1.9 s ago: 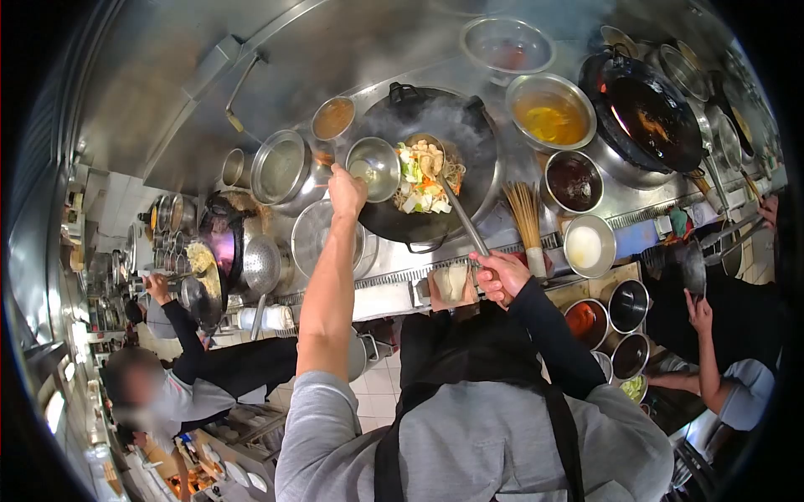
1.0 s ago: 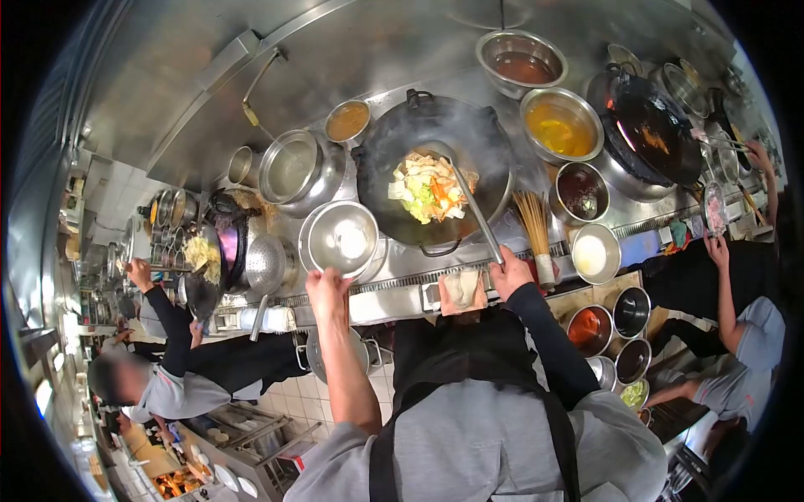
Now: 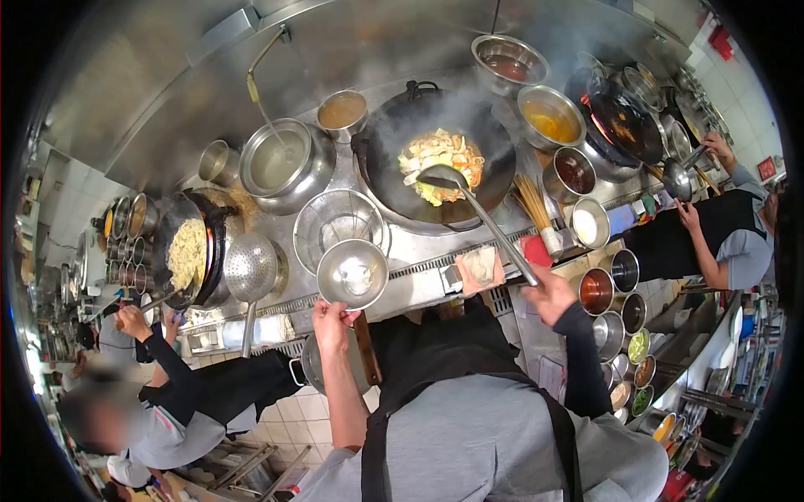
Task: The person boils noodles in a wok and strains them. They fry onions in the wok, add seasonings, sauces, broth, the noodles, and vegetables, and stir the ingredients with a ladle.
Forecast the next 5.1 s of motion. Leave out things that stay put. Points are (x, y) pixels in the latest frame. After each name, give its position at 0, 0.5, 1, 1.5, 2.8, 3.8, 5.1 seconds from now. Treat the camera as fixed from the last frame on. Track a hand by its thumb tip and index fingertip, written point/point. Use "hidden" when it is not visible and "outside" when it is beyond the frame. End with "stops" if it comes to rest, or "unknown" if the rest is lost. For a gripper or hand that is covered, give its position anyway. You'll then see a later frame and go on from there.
small steel bowl: (352, 274) (335, 261) (394, 250) (548, 360) hidden hidden hidden
long-handled steel ladle: (489, 223) (479, 232) (407, 291) (390, 277) (390, 277) (390, 277) (299, 176)
white towel: hidden hidden hidden hidden hidden (471, 300) (447, 330)
left hand: (343, 303)/(335, 303) (326, 294)/(316, 296) (373, 281)/(365, 279) (521, 325)/(515, 318) (484, 316)/(477, 312) (487, 321)/(478, 326) (395, 380)/(398, 381)
right hand: (528, 291)/(528, 267) (510, 302)/(513, 278) (432, 307)/(438, 294) (542, 386)/(542, 386) (538, 461)/(546, 464) (481, 295)/(479, 295) (334, 218)/(337, 209)

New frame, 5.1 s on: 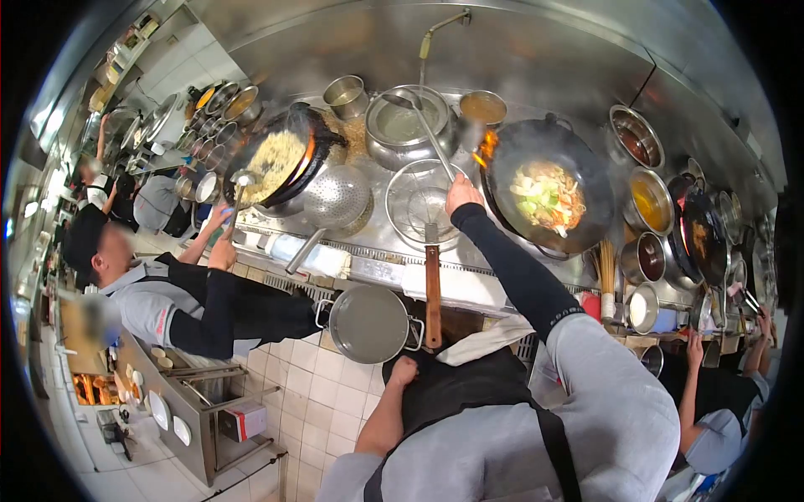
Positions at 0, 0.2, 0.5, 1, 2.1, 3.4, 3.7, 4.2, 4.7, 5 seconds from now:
long-handled steel ladle: (432, 141) (420, 145) (416, 99) (431, 121) (486, 167) (452, 280) stops
left hand: (415, 364)/(417, 366) (376, 380)/(378, 383) (367, 411)/(370, 413) (381, 400)/(383, 404) (415, 398)/(418, 399) (389, 379)/(388, 380) (379, 412)/(379, 411) (388, 380)/(387, 380) (387, 403)/(391, 405) (388, 391)/(389, 393)
right hand: (452, 190)/(458, 184) (421, 166)/(424, 168) (421, 103)/(412, 109) (430, 154)/(437, 155) (520, 213)/(519, 218) (618, 297)/(622, 295) (612, 297)/(614, 296) (610, 298)/(620, 289) (553, 343)/(556, 339) (501, 313)/(499, 304)

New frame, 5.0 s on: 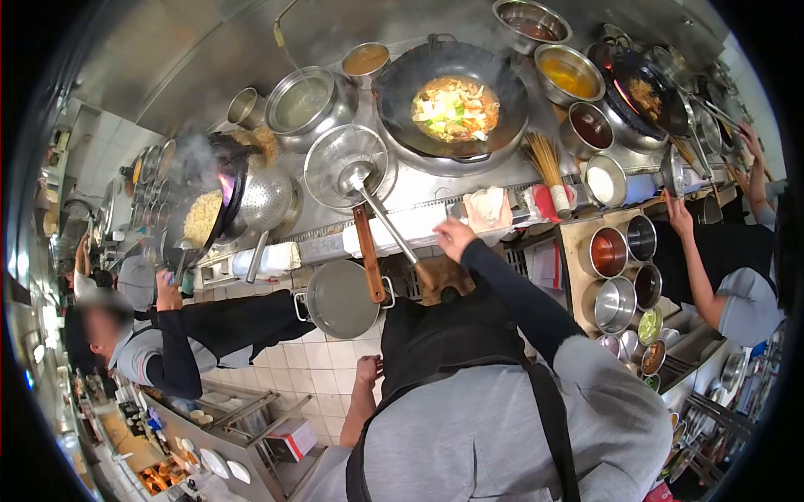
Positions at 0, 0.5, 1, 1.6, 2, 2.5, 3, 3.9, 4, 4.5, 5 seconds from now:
white towel: (494, 236) (494, 236) (494, 236) (484, 266) (489, 243) stops
left hand: (378, 355)/(381, 357) (389, 381)/(389, 382) (377, 364)/(380, 362) (381, 361)/(384, 361) (382, 360)/(388, 360) (394, 370)/(394, 370) (390, 362)/(393, 361) stops
right hand: (441, 238)/(437, 229) (438, 190)/(433, 183) (492, 239)/(489, 242) (499, 248)/(492, 246) (491, 249)/(497, 251) (494, 265)/(499, 264) stops

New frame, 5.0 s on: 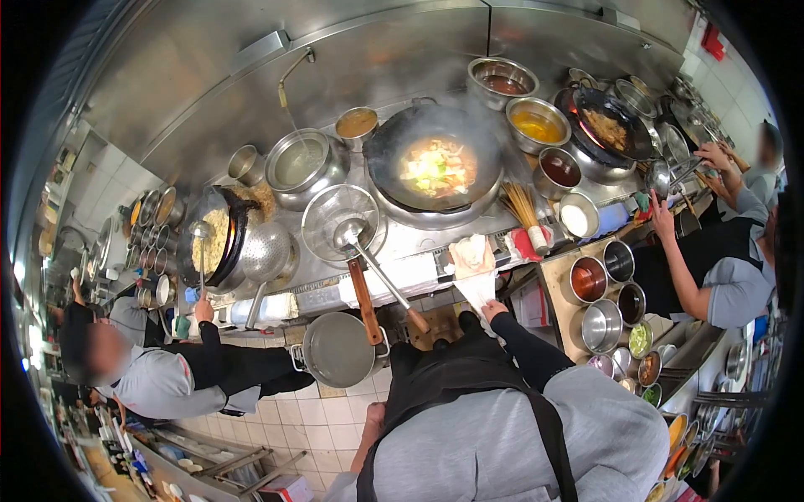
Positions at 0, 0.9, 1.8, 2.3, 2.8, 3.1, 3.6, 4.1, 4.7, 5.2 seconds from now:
long-handled steel ladle: (382, 275) (382, 275) (382, 275) (382, 275) (382, 275) (382, 275) (382, 275) (379, 273) (342, 125) (298, 89)
swivel faucet spout: (288, 73) (288, 73) (288, 73) (288, 73) (288, 73) (288, 73) (288, 73) (288, 73) (288, 73) (265, 72)
left hand: (388, 405)/(389, 405) (386, 405)/(389, 404) (387, 403)/(390, 404) (390, 402)/(391, 404) (390, 403)/(389, 404) (392, 405)/(390, 407) (391, 403)/(390, 404) (392, 410)/(393, 408) (396, 409)/(397, 409) (419, 421)/(419, 419)
right hand: (481, 306)/(486, 305) (481, 308)/(486, 306) (482, 308)/(488, 306) (482, 309)/(488, 306) (482, 310)/(488, 306) (482, 310)/(488, 306) (478, 319)/(485, 311) (397, 304)/(406, 309) (359, 165)/(365, 167) (306, 117)/(312, 119)

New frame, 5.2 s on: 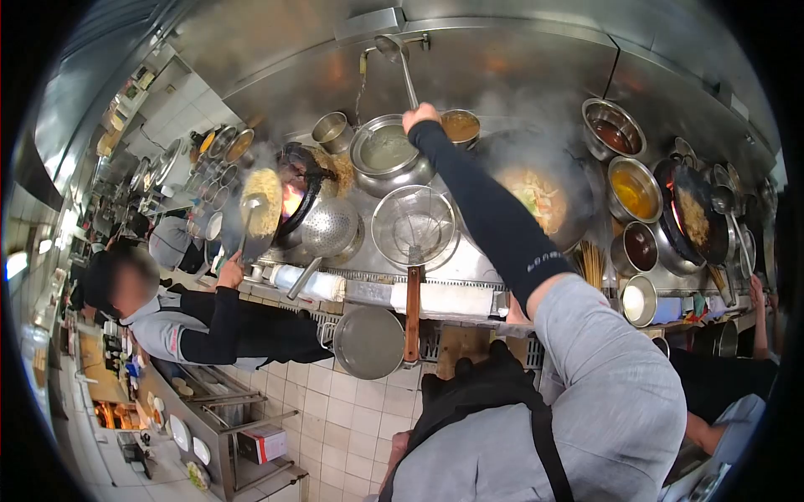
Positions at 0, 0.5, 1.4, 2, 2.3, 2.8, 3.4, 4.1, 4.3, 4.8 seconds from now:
long-handled steel ladle: (407, 78) (431, 278) (433, 287) stops
swivel faucet spout: (374, 49) (406, 58) stops
left hand: (416, 433)/(417, 431) (400, 415)/(402, 415) (396, 401)/(398, 401) (399, 406)/(400, 405) stops
right hand: (411, 116)/(417, 118) (437, 328)/(447, 328) (517, 402)/(521, 402) (513, 377)/(515, 374) (513, 378)/(517, 376) stops

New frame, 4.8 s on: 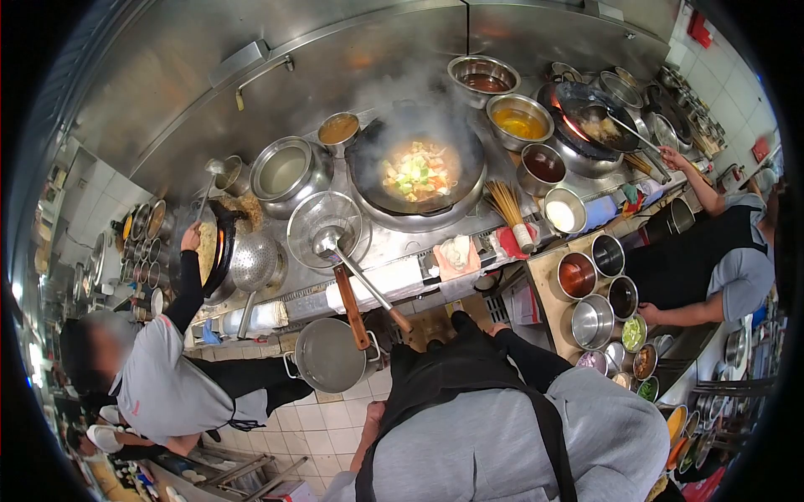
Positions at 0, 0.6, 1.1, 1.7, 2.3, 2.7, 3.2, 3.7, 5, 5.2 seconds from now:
long-handled steel ladle: (363, 279) (363, 279) (363, 279) (363, 279) (363, 279) (363, 279) (363, 279) (363, 279) (393, 227) (449, 211)
right hand: (482, 335)/(488, 334) (481, 335)/(487, 334) (482, 335)/(487, 334) (480, 336)/(486, 333) (480, 336)/(487, 333) (481, 335)/(488, 332) (481, 335)/(486, 333) (475, 329)/(480, 325) (428, 293)/(431, 290) (470, 280)/(472, 278)

